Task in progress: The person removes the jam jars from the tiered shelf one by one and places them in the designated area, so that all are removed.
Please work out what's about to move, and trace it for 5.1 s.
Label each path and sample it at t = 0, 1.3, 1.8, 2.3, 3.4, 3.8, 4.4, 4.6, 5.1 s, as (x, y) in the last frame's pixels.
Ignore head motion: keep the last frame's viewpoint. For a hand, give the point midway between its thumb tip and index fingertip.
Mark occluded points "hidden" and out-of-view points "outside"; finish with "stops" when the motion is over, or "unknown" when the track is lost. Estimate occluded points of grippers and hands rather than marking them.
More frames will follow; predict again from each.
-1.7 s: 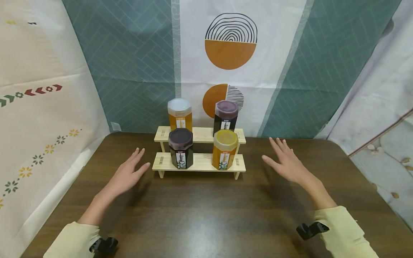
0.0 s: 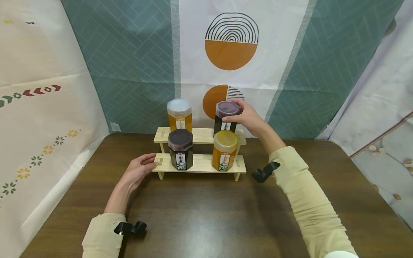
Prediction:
dark jam jar with light purple lid: (226, 118) (263, 125) (259, 143) (258, 149) stops
right hand: (224, 109) (262, 115) (258, 135) (257, 141) (214, 99) (184, 104) (173, 106) (173, 107) (178, 106)

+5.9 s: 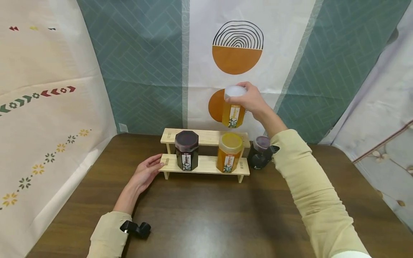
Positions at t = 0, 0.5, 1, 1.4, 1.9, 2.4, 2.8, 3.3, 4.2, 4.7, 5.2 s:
orange jam jar with white lid: (234, 107) (266, 114) (290, 127) (291, 140) (286, 153) stops
orange jam jar with yellow lid: (229, 153) (229, 153) (229, 153) (229, 153) (229, 153) (229, 153) (229, 153) (229, 153) (231, 150) (231, 151) (241, 150)
right hand: (230, 93) (263, 100) (288, 113) (290, 127) (285, 143) (284, 143) (280, 134) (247, 138) (226, 141) (227, 141) (237, 141)

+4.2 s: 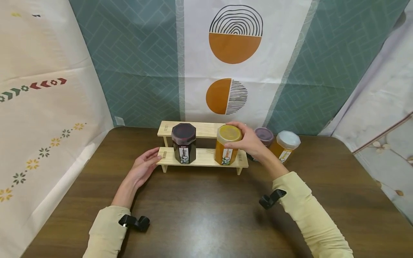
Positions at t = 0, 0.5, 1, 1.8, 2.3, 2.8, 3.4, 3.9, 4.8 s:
orange jam jar with yellow lid: (228, 145) (228, 145) (238, 144) (264, 152) (264, 163) stops
right hand: (224, 134) (225, 134) (235, 134) (262, 143) (263, 154) (262, 157) (267, 145) (241, 137) (183, 129)

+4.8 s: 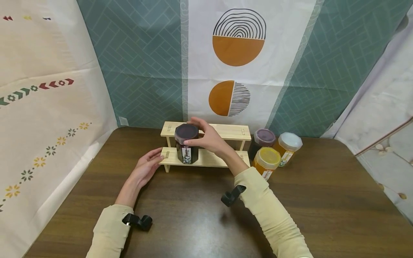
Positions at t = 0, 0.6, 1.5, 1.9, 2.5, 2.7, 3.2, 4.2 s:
dark jam jar with dark purple lid: (187, 144) (187, 143) (199, 147) (221, 142) (261, 135) (273, 136) (299, 142) (298, 171)
right hand: (186, 129) (182, 134) (195, 138) (218, 131) (261, 121) (274, 123) (301, 130) (300, 162)

